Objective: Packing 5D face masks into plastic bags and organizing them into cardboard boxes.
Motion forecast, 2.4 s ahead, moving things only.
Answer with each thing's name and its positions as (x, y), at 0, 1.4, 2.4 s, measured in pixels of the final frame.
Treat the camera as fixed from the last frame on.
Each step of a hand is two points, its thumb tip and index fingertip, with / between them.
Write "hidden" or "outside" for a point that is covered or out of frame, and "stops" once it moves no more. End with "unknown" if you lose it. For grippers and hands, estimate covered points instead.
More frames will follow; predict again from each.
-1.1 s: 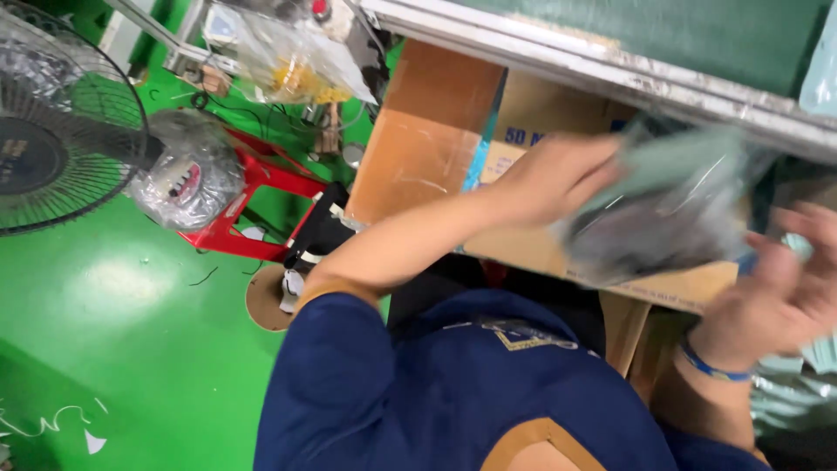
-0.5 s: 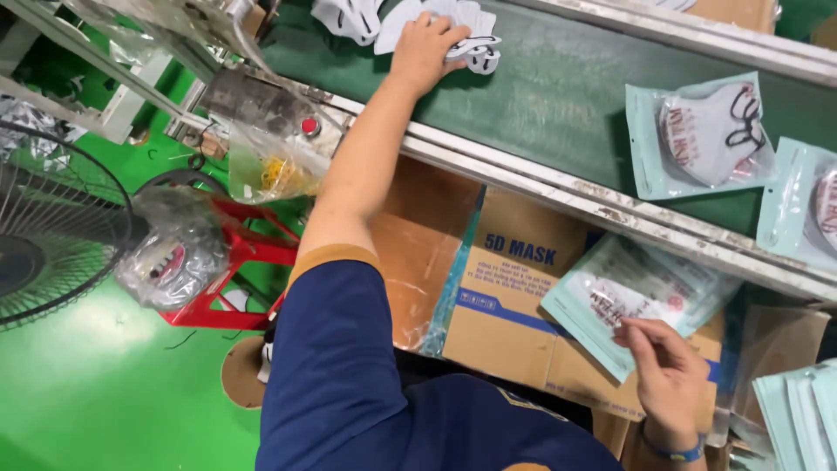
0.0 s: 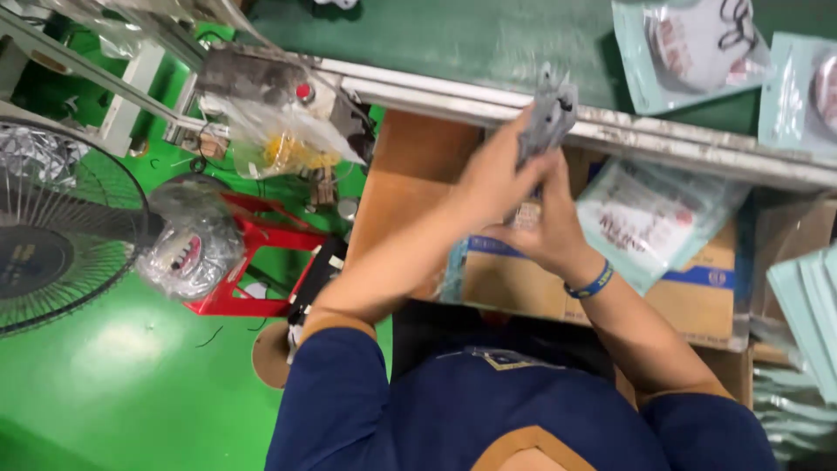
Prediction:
stack of grey masks with black ear loops: (549, 120) (490, 232) (519, 276)
left hand: (542, 152)/(526, 101) (482, 259)/(477, 209) (498, 306)/(499, 253)
right hand: (502, 222)/(547, 147) (488, 272)/(500, 222) (490, 312)/(490, 277)

